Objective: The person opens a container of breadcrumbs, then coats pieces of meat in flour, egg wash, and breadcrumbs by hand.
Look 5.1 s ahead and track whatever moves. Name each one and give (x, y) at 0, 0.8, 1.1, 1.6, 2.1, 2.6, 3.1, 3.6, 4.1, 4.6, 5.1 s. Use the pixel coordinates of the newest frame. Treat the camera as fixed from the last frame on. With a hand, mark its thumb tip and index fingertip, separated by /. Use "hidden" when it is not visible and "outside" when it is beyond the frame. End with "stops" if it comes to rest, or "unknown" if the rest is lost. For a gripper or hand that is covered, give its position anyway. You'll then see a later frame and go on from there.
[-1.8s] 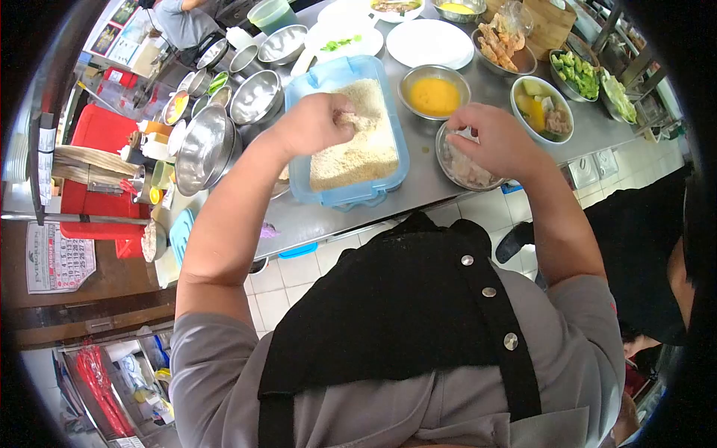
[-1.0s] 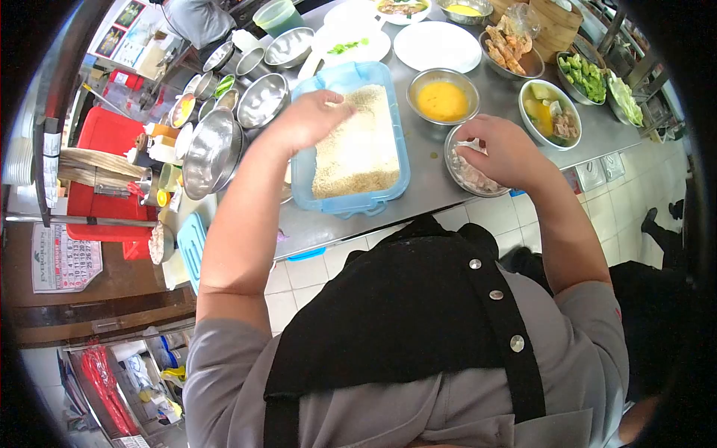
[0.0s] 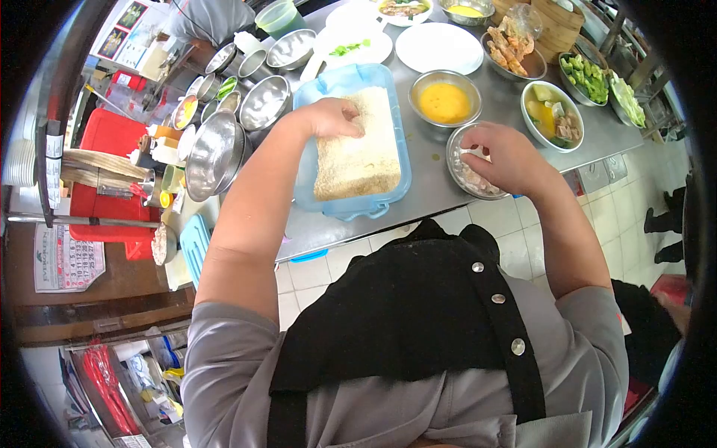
piece of meat: hidden (351, 122) (277, 122) (287, 175) (280, 167) stops
piece of meat: hidden hidden hidden hidden (489, 151) (488, 136) (445, 102) (444, 94) (443, 86) (442, 76) (439, 72)
left hand: (358, 137)/(351, 116) (346, 131)/(347, 120) (273, 117)/(273, 105) (283, 164)/(279, 154) (293, 150)/(285, 132) (288, 158)/(283, 143) (289, 159)/(282, 144) (289, 167)/(280, 150) (344, 147)/(331, 117) (374, 146)/(364, 126) (342, 103)/(348, 112)
right hand: (470, 157)/(472, 149) (463, 164)/(465, 154) (460, 162)/(461, 147) (486, 141)/(485, 138) (490, 150)/(492, 140) (489, 132)/(489, 127) (450, 99)/(446, 95) (441, 113)/(444, 108) (444, 100)/(448, 97) (447, 75)/(451, 66) (444, 71)/(447, 61)

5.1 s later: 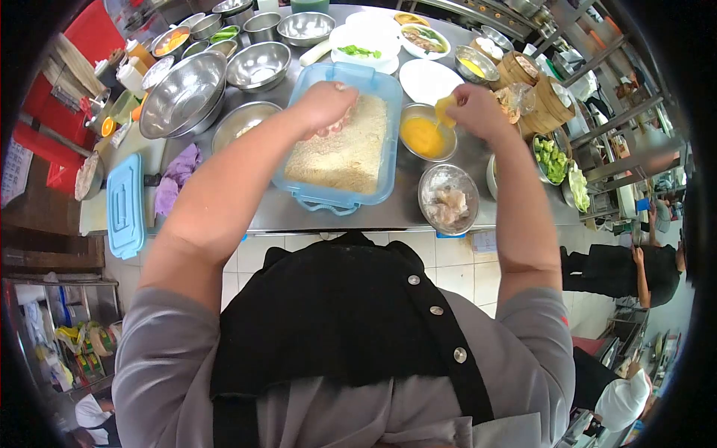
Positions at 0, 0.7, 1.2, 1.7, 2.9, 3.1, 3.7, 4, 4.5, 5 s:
piece of meat: (445, 110) hidden hidden hidden hidden hidden (354, 128) (346, 116) (256, 142) (260, 147)
left hand: (356, 97)/(353, 107) (373, 141)/(359, 121) (362, 153)/(346, 154) (366, 138)/(355, 129) (370, 96)/(355, 108) (373, 135)/(360, 146) (342, 138)/(342, 119) (346, 125)/(345, 110) (257, 140)/(254, 132) (268, 130)/(264, 109)
right hand: (451, 111)/(455, 104) (410, 144)/(411, 129) (433, 160)/(436, 148) (430, 167)/(433, 158) (431, 178)/(433, 167) (436, 176)/(439, 169) (460, 184)/(462, 175) (458, 184)/(460, 174) (470, 183)/(470, 176) (457, 201)/(464, 197)

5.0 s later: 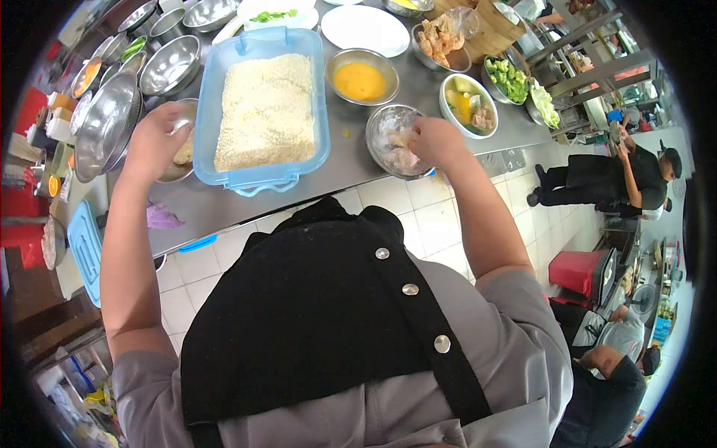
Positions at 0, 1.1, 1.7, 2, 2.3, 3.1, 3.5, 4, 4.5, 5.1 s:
piece of meat: (406, 139) (384, 133) (390, 124) (380, 124) (400, 116) (375, 66) (357, 79) (355, 74) (369, 77) (357, 82)
left hand: (186, 128)/(179, 108) (193, 128)/(190, 114) (191, 130)/(187, 119) (193, 128)/(190, 116) (188, 129)/(184, 116) (185, 128)/(182, 116) (174, 139)/(168, 127) (179, 137)/(172, 125) (186, 134)/(180, 122) (268, 106)/(259, 92)
right hand: (413, 141)/(419, 135) (396, 131)/(400, 125) (391, 120)/(393, 117) (388, 129)/(390, 120) (401, 112)/(397, 107) (368, 64)/(374, 61) (363, 88)/(360, 78) (360, 71)/(358, 63) (374, 62)/(373, 60) (367, 85)/(366, 78)

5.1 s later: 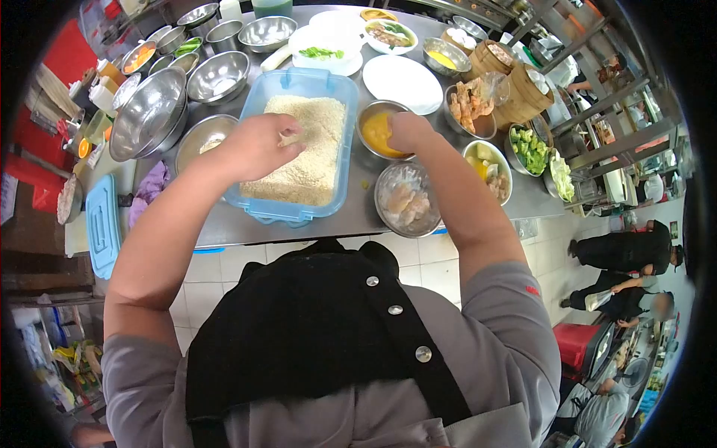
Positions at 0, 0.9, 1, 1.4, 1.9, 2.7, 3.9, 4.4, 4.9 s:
piece of meat: (387, 134) (383, 127) (384, 125) (404, 107) (408, 109) (289, 189) hidden (311, 126) hidden
left hand: (298, 148)/(293, 131) (313, 163)/(306, 144) (313, 160)/(305, 142) (320, 121)/(307, 111) (307, 107)/(300, 121) (336, 149)/(331, 126) (300, 189)/(307, 154) (304, 153)/(310, 118) (283, 174)/(286, 144)
right hand: (394, 140)/(395, 132) (388, 126)/(388, 119) (390, 125)/(390, 117) (413, 92)/(411, 81) (411, 93)/(412, 87) (348, 133)/(344, 114) (371, 152)/(368, 138) (376, 155)/(374, 141) (379, 163)/(378, 151)

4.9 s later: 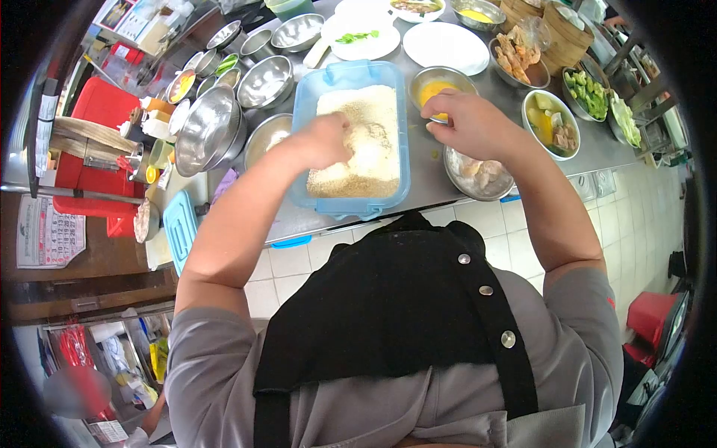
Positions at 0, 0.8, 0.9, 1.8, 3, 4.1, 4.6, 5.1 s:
piece of meat: hidden hidden hidden (294, 105) (273, 155) stops
piece of meat: hidden hidden hidden hidden (477, 145) (437, 102) (448, 96) (425, 104)
left hand: (347, 156)/(344, 128) (383, 156)/(378, 132) (379, 169)/(374, 136) (289, 104)/(279, 83) (292, 124)/(281, 105) (306, 143)/(294, 121) (328, 138)/(318, 118) (381, 168)/(383, 127)
right hand: (436, 127)/(433, 115) (451, 122)/(446, 110) (451, 121)/(446, 109) (459, 127)/(456, 115) (478, 148)/(477, 139) (445, 104)/(446, 99) (447, 87)/(446, 81) (436, 99)/(429, 99)

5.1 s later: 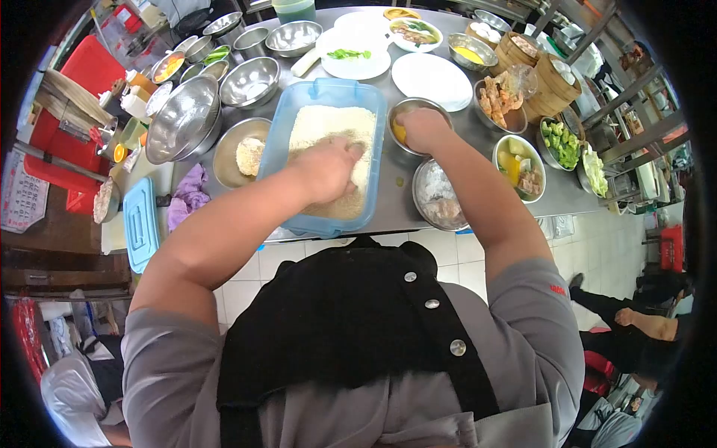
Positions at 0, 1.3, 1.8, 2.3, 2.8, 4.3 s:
piece of meat: (400, 132) (392, 72) (330, 196) hidden hidden hidden
left hand: (348, 189)/(357, 149) (308, 89)/(313, 94) (352, 167)/(345, 130) (346, 147)/(324, 165) (323, 186)/(327, 155) (347, 139)/(336, 143)
right hand: (412, 130)/(406, 128) (383, 77)/(381, 63) (376, 144)/(377, 126) (397, 140)/(399, 128) (392, 144)/(394, 134) (409, 147)/(413, 140)

